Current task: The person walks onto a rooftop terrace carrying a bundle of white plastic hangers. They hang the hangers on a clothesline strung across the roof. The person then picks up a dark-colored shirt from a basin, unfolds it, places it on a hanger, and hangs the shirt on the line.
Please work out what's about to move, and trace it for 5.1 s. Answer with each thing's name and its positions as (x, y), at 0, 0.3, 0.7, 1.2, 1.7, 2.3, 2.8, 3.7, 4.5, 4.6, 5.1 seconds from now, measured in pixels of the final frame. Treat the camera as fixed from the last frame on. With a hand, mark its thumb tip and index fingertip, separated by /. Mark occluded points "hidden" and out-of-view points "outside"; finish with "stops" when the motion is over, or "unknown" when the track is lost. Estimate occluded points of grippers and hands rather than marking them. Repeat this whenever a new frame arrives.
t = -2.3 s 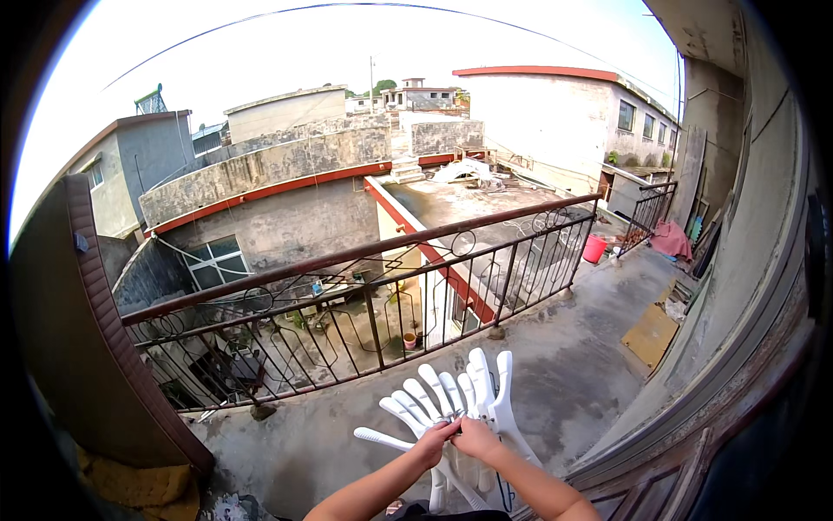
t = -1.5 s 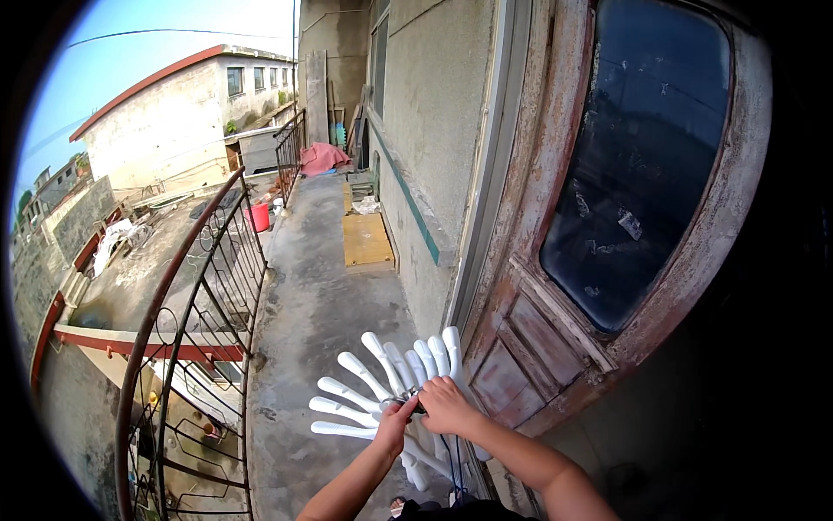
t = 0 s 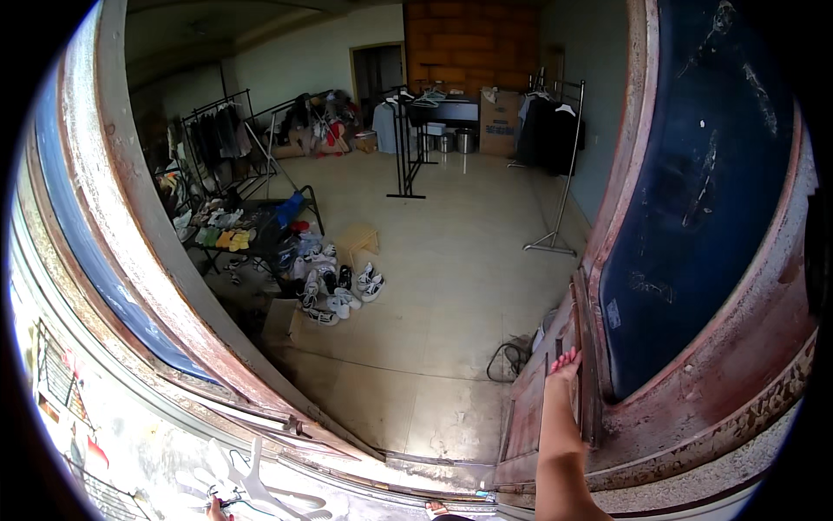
bunch of white plastic hangers: (242, 490) (244, 486) (231, 492) (227, 494) (209, 514) (202, 502) (209, 505) (215, 514) (214, 511) (214, 508) (203, 498)
weathered wooden door with blue glass: (657, 293) (652, 285) (644, 274) (611, 273) (572, 276) (570, 284) (568, 279) (549, 307) (544, 309) (546, 312) (560, 314)
left hand: (213, 496)/(217, 495) (216, 496)/(217, 494) (205, 497)/(209, 497) (205, 494)/(210, 495) (192, 509)/(195, 511) (182, 497)/(186, 499) (193, 501)/(196, 503) (196, 506)/(200, 508) (197, 502)/(202, 507) (198, 500)/(203, 504) (188, 489)/(192, 491)
right hand: (583, 347)/(574, 346) (580, 345)/(566, 348) (570, 347)/(555, 350) (532, 365)/(516, 373) (495, 408)/(486, 420) (462, 404)/(458, 405) (472, 387)/(471, 389) (447, 440)/(446, 438) (482, 455)/(478, 451) stops

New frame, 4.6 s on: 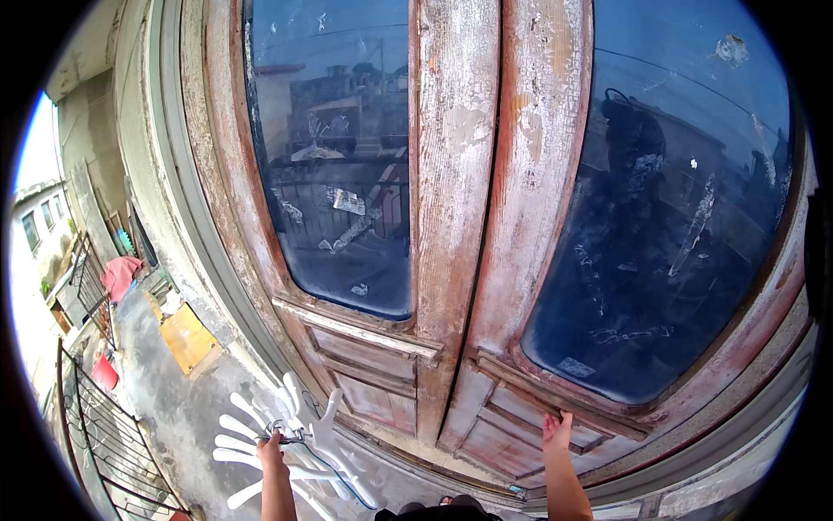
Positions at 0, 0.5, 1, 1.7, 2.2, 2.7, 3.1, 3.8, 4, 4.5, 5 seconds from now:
bunch of white plastic hangers: (292, 440) (282, 428) (283, 415) (288, 406) (294, 412) (291, 416) (291, 421) (293, 423) (300, 423) stops
left hand: (276, 429)/(279, 435) (269, 416)/(270, 420) (267, 402)/(268, 408) (272, 393)/(272, 398) (273, 399)/(273, 403) (272, 403)/(272, 408) (274, 412)/(273, 415) (273, 412)/(273, 417) (281, 412)/(280, 417) stops
right hand: (566, 409)/(560, 409) (569, 410)/(560, 413) (567, 411)/(563, 413) (565, 415)/(562, 419) (544, 406)/(545, 408) (513, 381)/(506, 384) (515, 384)/(506, 386) (533, 399)/(528, 402) stops

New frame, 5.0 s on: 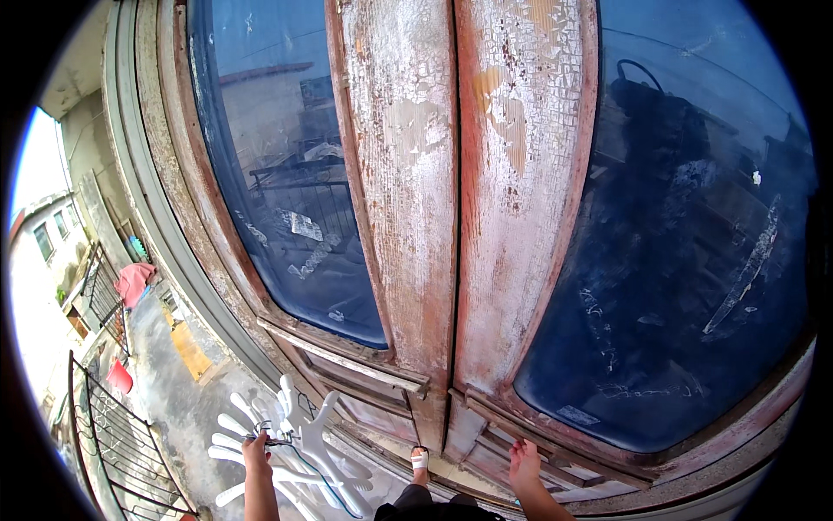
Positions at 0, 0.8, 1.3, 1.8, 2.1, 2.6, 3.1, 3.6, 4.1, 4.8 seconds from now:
bunch of white plastic hangers: (282, 443) (284, 429) (278, 427) (277, 430) (273, 423) (269, 429) (264, 446) (195, 504) (160, 501) (117, 419)
weathered wooden door with blue glass: (643, 328) (642, 337) (653, 343) (655, 344) (649, 344) (659, 348) (631, 354) (631, 354) hidden hidden
left hand: (262, 430)/(262, 434) (265, 420)/(265, 424) (264, 417)/(265, 421) (265, 420)/(266, 424) (263, 416)/(264, 419) (260, 420)/(261, 424) (251, 440)/(255, 444) (196, 500)/(196, 499) (159, 497)/(161, 497) (117, 414)/(119, 416)
right hand: (527, 437)/(523, 439) (518, 447)/(511, 450) (525, 441)/(520, 440) (547, 453)/(546, 455) (517, 442)/(515, 443) (528, 443)/(528, 455) (423, 428)/(382, 427) (257, 452)/(252, 438) (186, 437)/(172, 407) (139, 373)/(138, 373)

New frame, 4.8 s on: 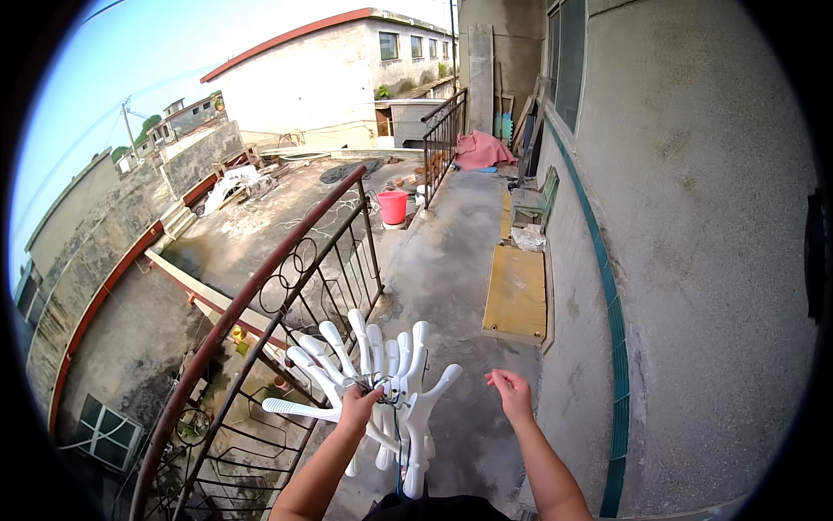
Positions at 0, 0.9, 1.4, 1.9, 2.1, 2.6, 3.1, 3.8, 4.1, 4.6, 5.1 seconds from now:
bunch of white plastic hangers: (375, 391) (440, 219) (422, 175) (397, 162) (377, 159) (341, 160) (325, 164) (309, 184) (299, 189) (281, 198) (266, 211)
bunch of white hangers with a blue one: hidden (472, 228) (455, 186) (469, 158) (450, 157) (397, 148) (379, 142) (355, 155) (346, 164) (318, 169) (302, 181)
left hand: (382, 389)/(382, 387) (457, 215)/(458, 221) (434, 169)/(438, 173) (398, 159)/(400, 162) (377, 157)/(380, 160) (341, 159)/(339, 160) (320, 164)/(319, 166) (303, 183)/(303, 184) (293, 189)/(294, 190) (276, 198)/(277, 198) (261, 211)/(262, 212)
right hand: (490, 384)/(486, 379) (457, 221)/(460, 220) (461, 176)/(460, 178) (468, 151)/(469, 154) (448, 153)/(449, 155) (400, 142)/(401, 143) (380, 138)/(380, 138) (357, 151)/(358, 151) (346, 158)/(347, 159) (319, 164)/(320, 164) (302, 179)/(303, 179)

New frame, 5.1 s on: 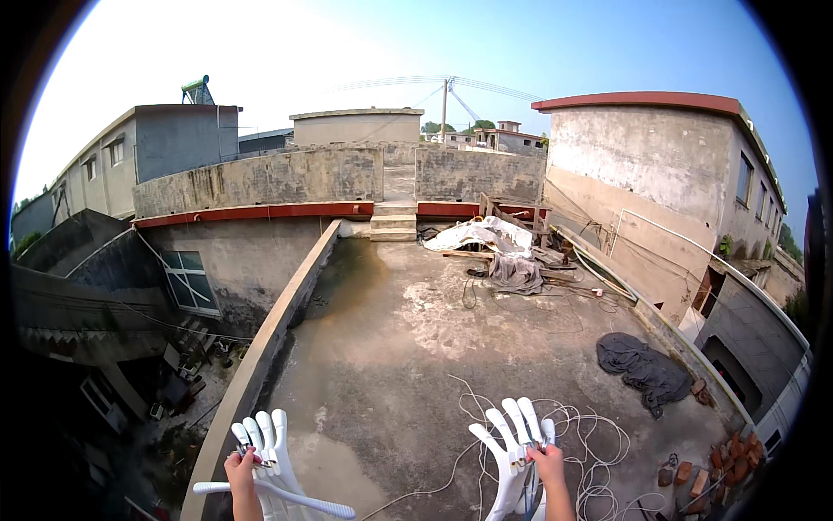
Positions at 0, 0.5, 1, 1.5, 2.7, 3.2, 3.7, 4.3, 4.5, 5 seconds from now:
bunch of white plastic hangers: (265, 466) (321, 358) (337, 291) (347, 257) (378, 210) (393, 192) (387, 188) (390, 181) (393, 175) (397, 149)
bunch of white hangers with a blue one: (521, 456) (496, 374) (473, 314) (438, 250) (432, 205) (436, 199) (424, 187) (415, 180) (412, 177) (406, 165)
left hand: (250, 450)/(252, 452) (317, 346)/(319, 346) (329, 284)/(330, 286) (342, 252)/(343, 253) (376, 206)/(376, 206) (390, 191)/(391, 191) (384, 186)/(385, 187) (389, 180)/(390, 181) (392, 174)/(392, 175) (396, 149)/(397, 150)
right hand: (529, 450)/(530, 451) (507, 365)/(508, 368) (479, 303)/(480, 306) (445, 245)/(446, 246) (436, 202)/(436, 203) (440, 194)/(440, 196) (427, 184)/(427, 185) (417, 178)/(417, 179) (412, 176)/(413, 177) (407, 164)/(407, 165)

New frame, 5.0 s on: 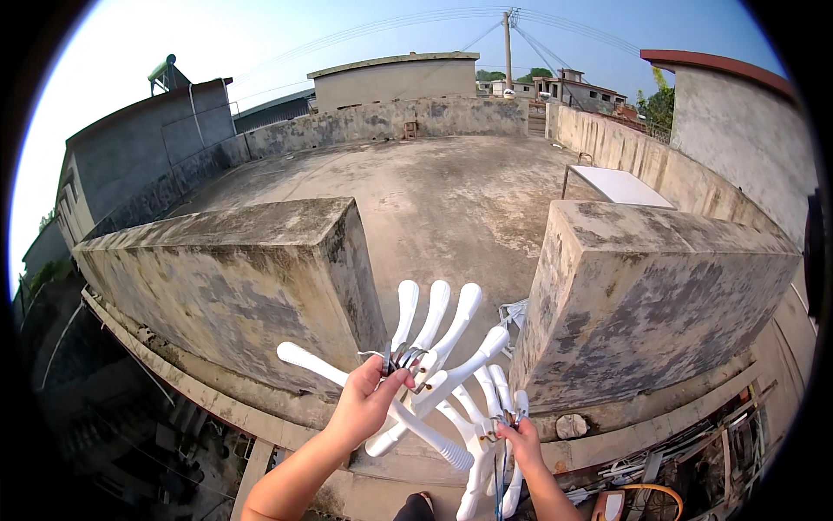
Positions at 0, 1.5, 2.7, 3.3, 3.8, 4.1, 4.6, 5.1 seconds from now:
bunch of white plastic hangers: (410, 371) (413, 122) (417, 127) (421, 118) (418, 111) (414, 114) (422, 103) (425, 100)
bunch of white hangers with a blue one: (492, 435) (475, 199) (484, 137) (477, 123) (464, 112) (457, 110) (457, 105) (457, 100)
left hand: (405, 371)/(411, 371) (405, 103)/(409, 106) (410, 123)/(411, 124) (417, 115)/(417, 116) (414, 109)/(414, 110) (412, 112)/(412, 112) (419, 102)/(419, 102) (422, 98)/(422, 98)
right hand: (500, 427)/(501, 425) (478, 188)/(479, 191) (489, 134)/(489, 135) (481, 120)/(482, 121) (466, 110)/(467, 110) (460, 107)/(461, 108) (459, 103)/(460, 104) (457, 98)/(459, 98)

